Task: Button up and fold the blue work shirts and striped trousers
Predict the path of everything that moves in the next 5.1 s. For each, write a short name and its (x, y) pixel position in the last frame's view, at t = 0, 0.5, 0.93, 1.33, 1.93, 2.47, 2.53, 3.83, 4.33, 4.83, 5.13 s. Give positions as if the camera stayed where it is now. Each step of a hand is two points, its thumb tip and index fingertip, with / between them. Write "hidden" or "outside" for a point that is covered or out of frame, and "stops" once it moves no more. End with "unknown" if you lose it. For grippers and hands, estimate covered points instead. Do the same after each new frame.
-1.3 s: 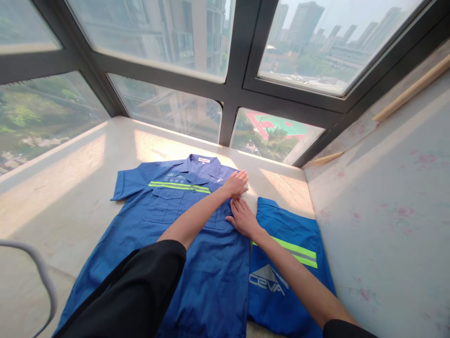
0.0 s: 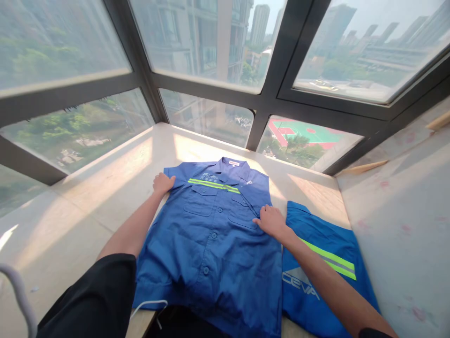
blue work shirt with reflective stripes: (213, 235) (217, 235) (215, 232) (214, 233) (217, 233) (218, 234) (218, 234) (217, 230) (216, 231) (219, 227) (219, 221)
left hand: (176, 177)/(166, 174) (177, 173)/(170, 173) (178, 163)/(177, 163) (197, 188)/(196, 188) (198, 195)/(199, 183) (197, 194)/(196, 182) (197, 194)/(196, 182) (230, 174)/(225, 165) (229, 172)/(224, 165) (229, 197)/(222, 186) (236, 223)/(229, 209)
right hand: (252, 218)/(259, 209) (193, 196)/(192, 186) (186, 187)/(189, 182) (198, 185)/(195, 185) (191, 179)/(189, 169) (194, 175)/(200, 165) (194, 176)/(199, 165) (233, 204)/(235, 191) (232, 203)/(235, 191) (235, 193)/(238, 183) (229, 198)/(233, 186)

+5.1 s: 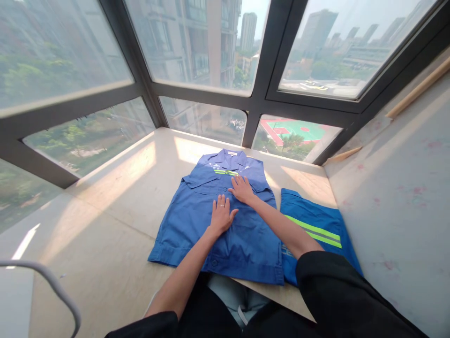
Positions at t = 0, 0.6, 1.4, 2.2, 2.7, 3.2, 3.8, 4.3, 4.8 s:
blue work shirt with reflective stripes: (221, 210) (223, 208) (224, 206) (224, 209) (224, 214) (222, 235) (226, 211) (224, 210) (222, 207)
left hand: (237, 210)/(230, 199) (237, 288)/(240, 256) (208, 255)/(213, 253) (180, 257)/(193, 250) (168, 263)/(174, 256) unknown
right hand: (229, 189)/(232, 179) (251, 260)/(245, 243) (247, 277)/(239, 256) (282, 245)/(275, 240) (298, 247)/(296, 242) (326, 256)/(324, 249) (259, 172)/(265, 176) (248, 173)/(256, 178) (253, 168)/(258, 173)

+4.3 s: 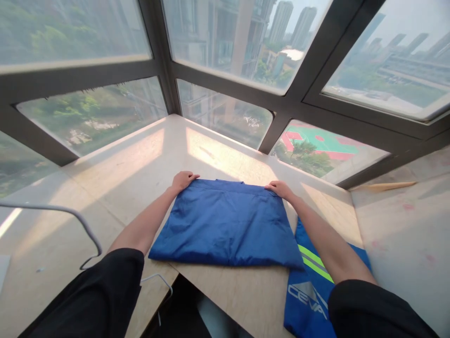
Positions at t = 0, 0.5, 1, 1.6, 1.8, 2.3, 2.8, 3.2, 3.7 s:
blue work shirt with reflective stripes: (229, 223) (227, 219) (230, 217) (228, 213) (229, 213) (229, 215) (230, 215) (228, 215) (224, 222)
left hand: (199, 175)/(191, 182) (195, 166)/(189, 176) (204, 168)/(200, 167) (223, 193)/(219, 182) (215, 194)/(209, 183) (223, 241)/(219, 223) (199, 238)/(192, 220) (188, 235)/(182, 217) (171, 235)/(170, 220)
right hand: (262, 184)/(271, 192) (269, 180)/(274, 187) (265, 179)/(266, 180) (248, 205)/(250, 193) (252, 206)/(255, 194) (236, 249)/(235, 230) (259, 243)/(257, 225) (260, 242)/(258, 224) (250, 263)/(251, 238)

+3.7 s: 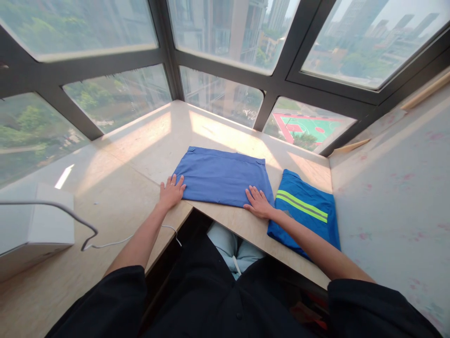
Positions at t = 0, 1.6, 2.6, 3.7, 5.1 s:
blue work shirt with reflective stripes: (224, 177) (226, 181) (249, 179) (252, 180) (238, 184)
left hand: (184, 185)/(182, 177) (212, 192)/(221, 179) (266, 207)/(274, 201) (249, 207)/(257, 193) (216, 185)/(219, 182)
right hand: (244, 205)/(245, 191) (205, 154)/(210, 153) (260, 167)/(262, 168) (264, 168)/(271, 157) (239, 191)/(243, 179)

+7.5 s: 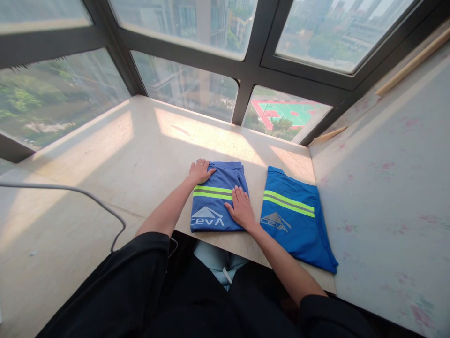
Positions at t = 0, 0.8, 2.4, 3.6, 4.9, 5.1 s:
blue work shirt with reflective stripes: (218, 197) (220, 196) (221, 206) (209, 213) (296, 212) (294, 211)
left hand: (215, 168)/(209, 162) (190, 225)/(193, 225) (206, 227)/(201, 226) (194, 237)/(190, 235) (284, 228)/(274, 224) (283, 225)/(274, 226)

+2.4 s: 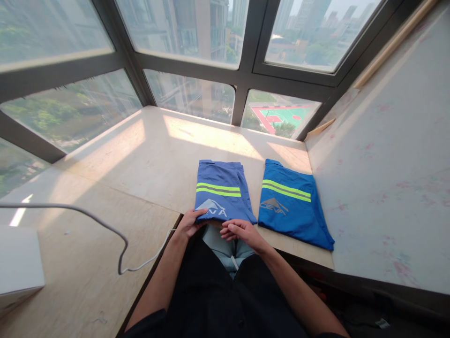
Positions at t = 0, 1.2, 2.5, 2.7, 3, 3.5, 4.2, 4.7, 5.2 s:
blue work shirt with reflective stripes: (222, 192) (212, 199) (292, 197) (291, 197) (292, 196) (290, 197) (288, 200) stops
left hand: (209, 210)/(206, 209) (199, 217)/(196, 218) (280, 209)/(272, 208) (279, 206)/(272, 210) (277, 207)/(273, 214) (291, 210)/(283, 194) (290, 219)/(286, 202) (288, 216)/(279, 195) (283, 208)/(279, 196)
right hand: (229, 223)/(225, 223) (222, 174)/(224, 173) (305, 175)/(308, 172) (300, 178)/(302, 176) (302, 176)/(303, 174) (278, 169)/(281, 160) (277, 168)/(279, 162) (293, 192)/(299, 183) (294, 193)/(299, 188)

